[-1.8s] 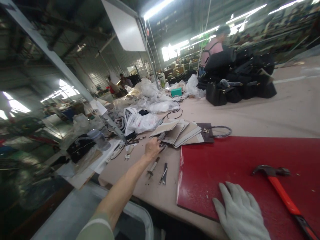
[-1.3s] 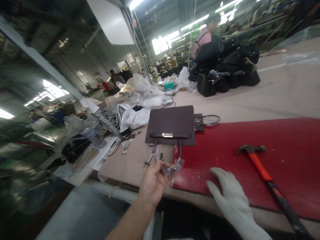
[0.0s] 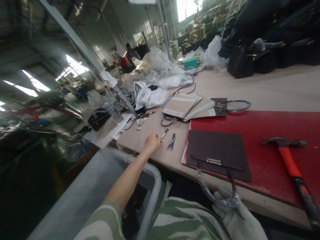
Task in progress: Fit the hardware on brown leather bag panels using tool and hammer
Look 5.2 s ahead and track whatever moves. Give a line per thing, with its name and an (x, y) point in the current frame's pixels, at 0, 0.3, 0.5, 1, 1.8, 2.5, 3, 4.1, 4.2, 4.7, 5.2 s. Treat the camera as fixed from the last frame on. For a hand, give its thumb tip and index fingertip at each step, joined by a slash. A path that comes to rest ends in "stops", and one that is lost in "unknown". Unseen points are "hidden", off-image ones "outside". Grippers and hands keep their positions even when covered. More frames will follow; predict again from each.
brown leather bag panel with handle: (218, 153) (216, 152) (215, 152) (215, 155) (215, 161) (221, 159) (223, 162) (217, 161) (217, 160) (213, 163) (216, 162)
long metal punch with pronged head: (163, 136) (164, 135) (162, 135) (174, 142) (181, 151) (183, 152) (182, 156) (179, 155) (179, 155) (181, 155) (181, 155)
left hand: (164, 136)/(161, 134) (167, 136)/(164, 135) (166, 139)/(162, 138) (179, 144)/(177, 144) (191, 157)/(188, 156) (192, 157)/(190, 156) (191, 161)/(190, 160) (187, 161)/(186, 160) (186, 161)/(186, 160) (189, 161)/(188, 160) (190, 162)/(189, 161)
right hand: (233, 193)/(220, 191) (225, 195)/(216, 190) (227, 198)/(219, 191) (240, 205)/(223, 205) (200, 173)/(196, 171) (200, 176)/(199, 179) (202, 181)/(200, 180) (198, 179)/(196, 176) (198, 179)/(196, 174) (196, 176)/(193, 177) (198, 180)/(195, 172)

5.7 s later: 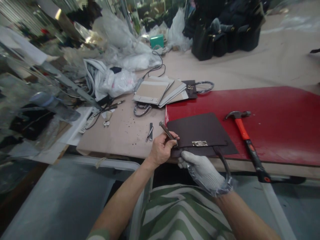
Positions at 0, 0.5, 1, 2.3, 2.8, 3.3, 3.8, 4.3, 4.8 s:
brown leather bag panel with handle: (199, 134) (198, 131) (197, 131) (197, 131) (197, 131) (197, 131) (196, 137) (195, 137) (190, 136)
red-handled claw hammer: (246, 139) (246, 139) (246, 139) (301, 142) (229, 160) (262, 150) (264, 145) stops
long metal punch with pronged head: (168, 133) (174, 132) (178, 137) (181, 134) (181, 138) (178, 136) (166, 128) (155, 132) (194, 135)
left hand: (176, 139)/(176, 137) (176, 139)/(179, 136) (178, 142)/(181, 139) (180, 142)/(182, 140) (180, 142)/(182, 141) (179, 142)/(182, 139) (175, 133)/(176, 132) (161, 132)/(161, 132) (202, 141)/(202, 141)
right hand: (182, 151)/(181, 151) (185, 151)/(184, 152) (225, 177)/(223, 180) (251, 156)/(242, 152) (231, 168)/(240, 174) (262, 157)/(260, 155) (206, 161)/(204, 171) (200, 157)/(199, 164) (205, 164)/(200, 160)

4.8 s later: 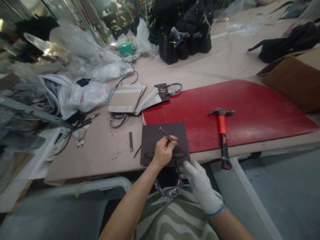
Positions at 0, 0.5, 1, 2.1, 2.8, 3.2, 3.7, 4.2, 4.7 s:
brown leather bag panel with handle: (164, 139) (167, 139) (166, 145) (165, 143) (165, 147) (164, 143) (163, 137) stops
red-handled claw hammer: (223, 133) (223, 133) (223, 133) (223, 133) (223, 133) (223, 133) (223, 133) (223, 133) (239, 134)
long metal punch with pronged head: (169, 137) (172, 135) (169, 135) (171, 138) (170, 139) (171, 137) (176, 135) (181, 140) (181, 139)
left hand: (176, 141)/(176, 140) (180, 141)/(180, 140) (177, 141)/(178, 141) (177, 145)/(179, 144) (177, 145)/(178, 144) (176, 144)/(179, 143) (178, 142)/(181, 139) (180, 145)/(184, 141) (181, 146)/(184, 143)
right hand: (182, 162)/(180, 159) (183, 157)/(183, 159) (185, 159)/(181, 155) (181, 157)/(180, 155) (185, 163)/(182, 162) (181, 156)/(181, 157) (182, 150)/(181, 154) (206, 148)/(209, 148) (233, 149)/(231, 144)

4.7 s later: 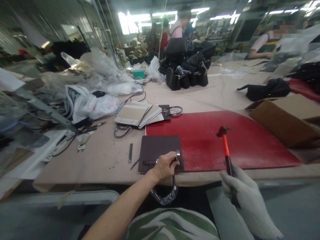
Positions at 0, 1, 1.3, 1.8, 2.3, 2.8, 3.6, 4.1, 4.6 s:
red-handled claw hammer: (227, 157) (250, 171) (225, 165) (210, 155) stops
long metal punch with pronged head: (178, 155) (180, 154) (179, 153) (178, 155) (121, 141) (108, 150) stops
thin round metal punch: (134, 164) (134, 164) (134, 164) (134, 164) (134, 164) hidden hidden (135, 160) (122, 148)
left hand: (177, 162)/(180, 160) (177, 162)/(178, 162) (177, 162)/(178, 162) (177, 162)/(179, 160) (126, 144)/(125, 150) (146, 165)/(149, 164) (140, 167)/(147, 166) (134, 164)/(133, 163) (123, 154)/(122, 157)
right hand: (222, 170)/(222, 165) (223, 177)/(226, 178) (220, 169)/(225, 176) (185, 159)/(184, 152) (180, 166)/(178, 155) (176, 162)/(171, 158) (174, 166)/(169, 165) (173, 168)/(168, 156) (172, 167)/(169, 156)

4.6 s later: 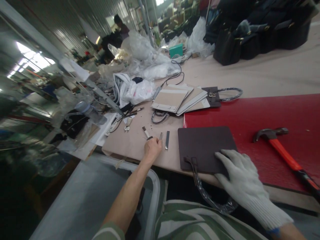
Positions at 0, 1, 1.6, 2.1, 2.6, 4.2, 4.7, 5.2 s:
brown leather bag panel with handle: (207, 149) (207, 149) (208, 149) (210, 154) hidden (212, 158) (211, 151) (210, 151)
flat dark metal chisel: (167, 139) (168, 143) (192, 147) (193, 152) (197, 157) (200, 162) (202, 154) (203, 160)
thin round metal punch: (161, 137) (156, 141) stops
left hand: (161, 142)/(160, 144) (172, 142)/(169, 145) (196, 150)/(191, 144) (199, 158)/(197, 153) (204, 164)/(200, 158) (205, 167)/(207, 165) (206, 160)/(208, 158) (207, 165)/(209, 163)
right hand: (221, 170)/(217, 155) (220, 173)/(217, 156) (245, 192)/(233, 192) (224, 189)/(217, 185) unknown

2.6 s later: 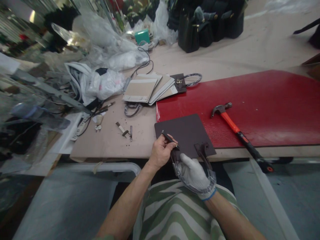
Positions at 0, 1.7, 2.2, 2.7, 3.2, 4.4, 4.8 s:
brown leather bag panel with handle: hidden (182, 137) (181, 131) stops
red-handled claw hammer: (238, 131) (238, 131) (238, 131) (238, 131) (238, 131) hidden (228, 149)
flat dark metal chisel: (169, 139) (171, 142) (173, 135) (175, 140) (177, 140) stops
left hand: (175, 143)/(172, 139) (176, 145)/(177, 143) (176, 139)/(178, 137) (178, 143)/(180, 141) stops

